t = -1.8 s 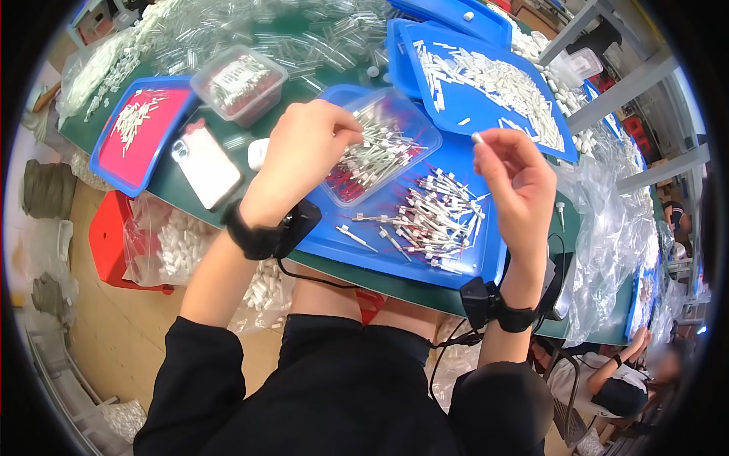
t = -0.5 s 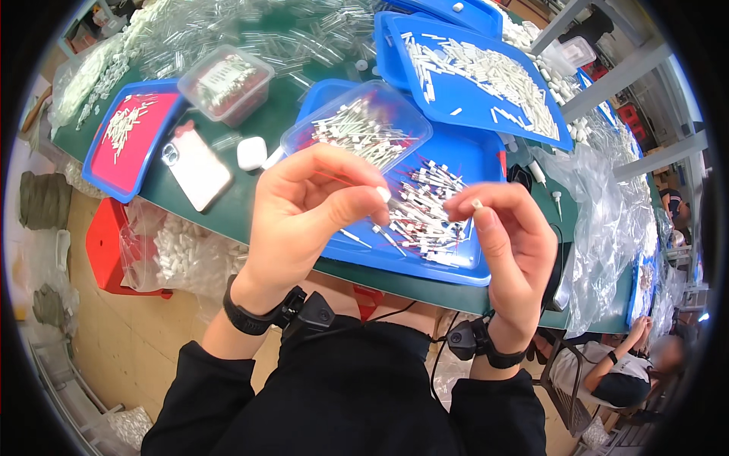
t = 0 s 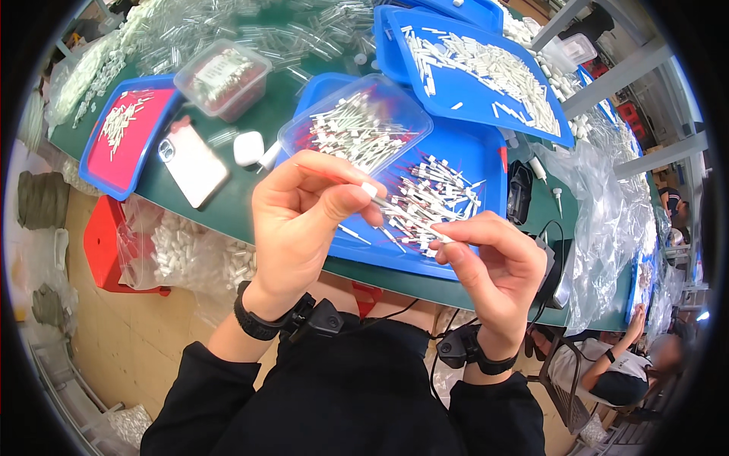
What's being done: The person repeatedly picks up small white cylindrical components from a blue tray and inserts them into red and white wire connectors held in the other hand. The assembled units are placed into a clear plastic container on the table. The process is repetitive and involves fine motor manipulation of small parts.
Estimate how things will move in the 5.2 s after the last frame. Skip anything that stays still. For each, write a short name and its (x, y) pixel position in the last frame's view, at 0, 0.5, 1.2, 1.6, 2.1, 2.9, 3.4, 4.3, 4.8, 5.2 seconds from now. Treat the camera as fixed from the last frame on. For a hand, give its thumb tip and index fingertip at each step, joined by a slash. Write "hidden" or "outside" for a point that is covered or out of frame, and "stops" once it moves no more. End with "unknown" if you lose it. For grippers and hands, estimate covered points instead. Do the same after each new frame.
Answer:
white cylindrical sleeve: (442, 237) (422, 230) hidden hidden hidden hidden hidden hidden hidden hidden
red and white wire connector: (371, 192) (403, 226) hidden hidden hidden hidden hidden hidden hidden hidden
white cylindrical sleeve: (457, 106) (457, 106) (457, 106) (446, 103) (432, 99) (455, 225) (446, 235) (402, 233) (403, 208) (395, 198)
red and white wire connector: hidden hidden hidden hidden (344, 141) (399, 222) (395, 232) (395, 236) (400, 207) (395, 198)
left hand: (360, 196)/(354, 181) (397, 230)/(393, 216) (348, 157)/(345, 149) (354, 158)/(349, 149) (341, 148)/(341, 140) (361, 226)/(379, 208) (344, 233)/(376, 214) (364, 236)/(388, 220) (385, 216)/(384, 195) (383, 205)/(378, 190)
right hand: (443, 251)/(440, 229) (427, 231)/(428, 223) (463, 92)/(469, 86) (449, 105)/(456, 99) (443, 105)/(438, 93) (468, 234)/(456, 210) (463, 247)/(456, 223) (407, 234)/(408, 215) (400, 225)/(405, 212) (392, 218)/(395, 211)

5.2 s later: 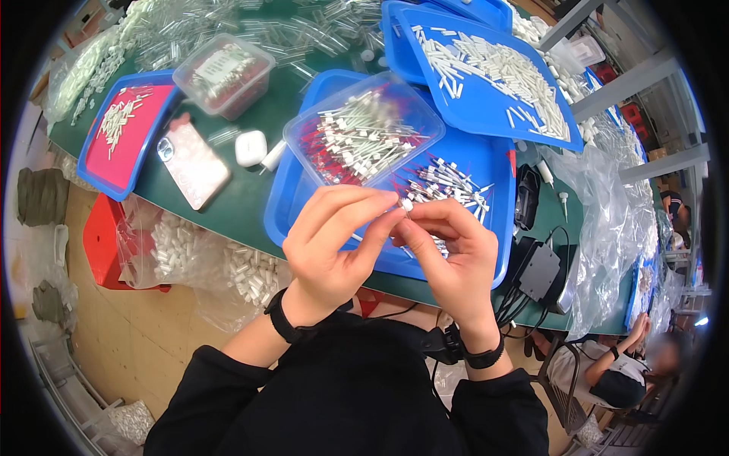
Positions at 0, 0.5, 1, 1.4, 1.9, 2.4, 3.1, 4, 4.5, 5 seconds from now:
white cylindrical sleeve: hidden hidden (472, 70) (427, 200) (439, 228) (422, 228) (409, 244) hidden hidden hidden
red and white wire connector: hidden hidden (361, 127) (364, 172) (370, 188) (390, 210) (398, 243) hidden hidden hidden
white cylindrical sleeve: hidden hidden hidden hidden hidden hidden hidden (454, 89) (479, 64) (471, 149)
left hand: (394, 212)/(390, 198) (350, 143)/(355, 130) (363, 138)/(357, 131) (355, 177)/(362, 151) (367, 198)/(353, 172) (391, 220)/(378, 194) (383, 239)/(393, 232) (348, 153)/(348, 150) (355, 148)/(353, 143) (347, 107)/(346, 102)
right hand: (401, 225)/(405, 218) (487, 90)/(493, 87) (471, 73)/(472, 62) (428, 214)/(430, 186) (442, 243)/(444, 226) (433, 241)/(435, 228) (415, 244)/(420, 238) (456, 91)/(463, 87) (484, 67)/(484, 59) (471, 158)/(467, 143)

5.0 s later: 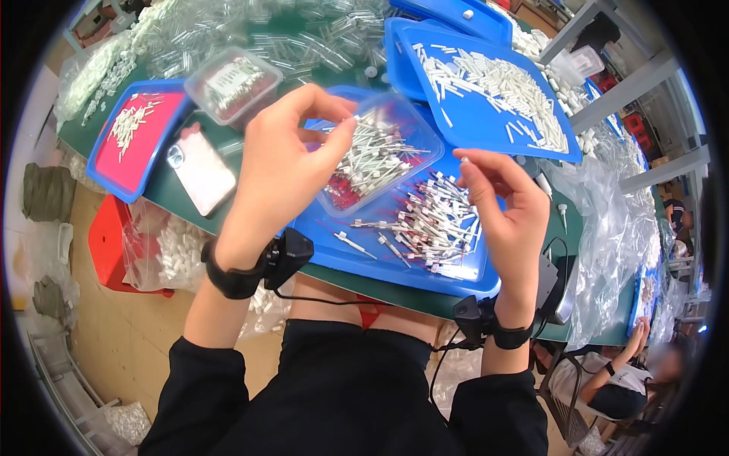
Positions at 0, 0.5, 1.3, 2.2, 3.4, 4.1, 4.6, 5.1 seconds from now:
white cylindrical sleeve: (465, 161) (440, 213) (448, 218) (418, 239) hidden hidden hidden hidden
red and white wire connector: (355, 119) (418, 211) (394, 218) (398, 238) hidden hidden hidden hidden
white cylindrical sleeve: hidden hidden hidden hidden hidden hidden (445, 209) (443, 226)
red and white wire connector: hidden hidden hidden hidden hidden (389, 137) (412, 207) (410, 223)
left hand: (348, 121)/(347, 117) (390, 204)/(410, 195) (376, 219)/(390, 203) (369, 229)/(391, 226) (370, 174)/(367, 162) (362, 142)/(378, 136) (381, 210)/(407, 198) (379, 222)/(411, 217)
right hand: (464, 169)/(461, 156) (431, 223)/(433, 203) (453, 224)/(451, 219) (422, 243)/(429, 225) (476, 101)/(484, 98) (494, 84)/(494, 101) (443, 220)/(434, 200) (452, 237)/(437, 206)

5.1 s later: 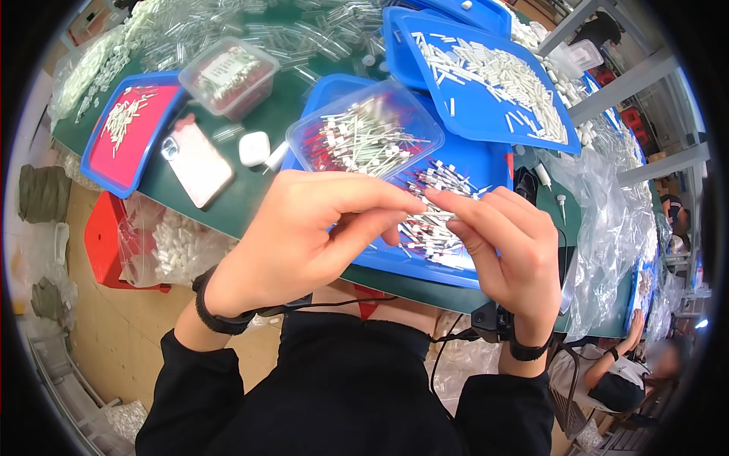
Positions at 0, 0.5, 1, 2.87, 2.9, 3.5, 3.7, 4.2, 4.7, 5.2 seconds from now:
white cylindrical sleeve: (447, 215) (439, 216) (425, 226) hidden hidden hidden hidden hidden hidden hidden
red and white wire connector: (415, 212) (403, 212) (413, 227) hidden hidden hidden hidden hidden hidden hidden
white cylindrical sleeve: hidden hidden hidden (469, 201) (467, 203) (447, 216) (438, 225) (428, 217) (421, 223) hidden
red and white wire connector: hidden hidden hidden (410, 199) (410, 199) (409, 209) (412, 216) (403, 217) (409, 222) hidden
left hand: (382, 211)/(415, 205) (386, 227)/(404, 202) (387, 214)/(411, 208) (375, 201)/(386, 184) (375, 203)/(386, 184) (379, 210)/(392, 195) (382, 217)/(396, 203) (381, 217)/(394, 210) (387, 228)/(402, 209) (358, 168)/(354, 162)
right hand: (455, 226)/(441, 194) (443, 225)/(451, 208) (422, 231)/(434, 218) (465, 214)/(462, 189) (465, 215)/(461, 191) (453, 227)/(449, 205) (448, 231)/(442, 211) (432, 219)/(443, 212) (413, 227)/(417, 182) (461, 110)/(475, 112)

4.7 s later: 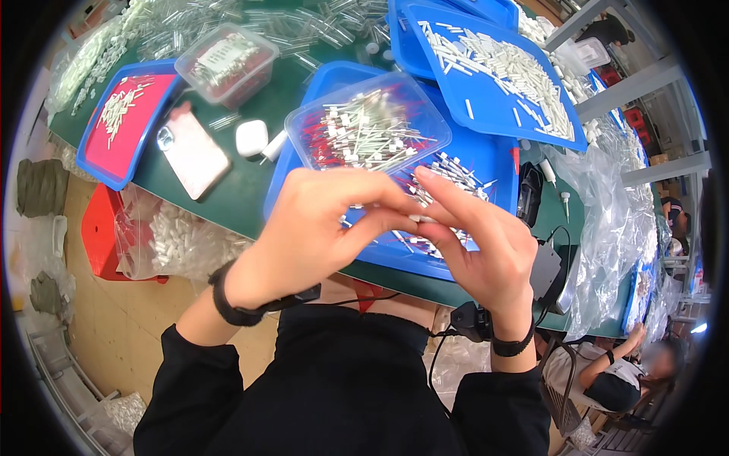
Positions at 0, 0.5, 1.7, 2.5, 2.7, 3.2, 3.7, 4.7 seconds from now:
white cylindrical sleeve: (469, 108) (469, 108) (470, 152) (444, 213) (441, 218) (426, 206) hidden hidden
red and white wire connector: hidden hidden (377, 123) (426, 212) (428, 217) (416, 207) hidden hidden
left hand: (391, 222)/(408, 203) (361, 158)/(356, 152) (360, 131)/(364, 120) (395, 217)/(414, 201) (395, 222)/(415, 207) (393, 213)/(411, 185) (370, 165)/(360, 157) (347, 147)/(365, 130)
right hand: (418, 223)/(425, 175) (469, 101)/(483, 105) (474, 158)/(472, 144) (458, 220)/(467, 211) (449, 224)/(459, 215) (431, 217)/(437, 197) (475, 92)/(484, 84) (478, 149)/(475, 131)

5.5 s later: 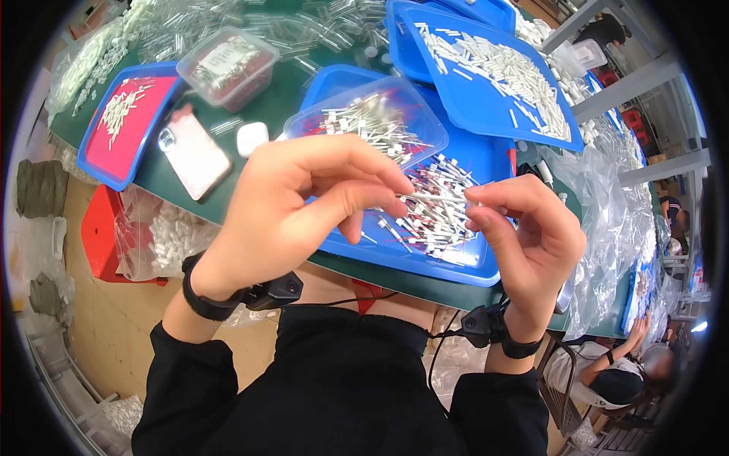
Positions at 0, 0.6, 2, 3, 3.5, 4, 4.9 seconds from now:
white cylindrical sleeve: (469, 203) (466, 202) (426, 214) (532, 86) hidden hidden hidden
red and white wire connector: (415, 197) (399, 191) (410, 214) (517, 72) hidden hidden hidden
white cylindrical sleeve: hidden hidden hidden hidden hidden (466, 77) (476, 214)
red and white wire connector: hidden hidden hidden hidden hidden (375, 111) (430, 209)
left hand: (369, 194)/(395, 181) (356, 187)/(392, 175) (390, 206)/(413, 198) (349, 160)/(355, 150) (355, 117)/(352, 113) (362, 133)/(389, 119) (381, 211)/(410, 200)
right hand: (468, 211)/(474, 192) (465, 204)/(469, 189) (427, 221)/(440, 209) (519, 78)/(521, 72) (468, 183)/(472, 174) (470, 80)/(473, 76) (472, 218)/(469, 197)

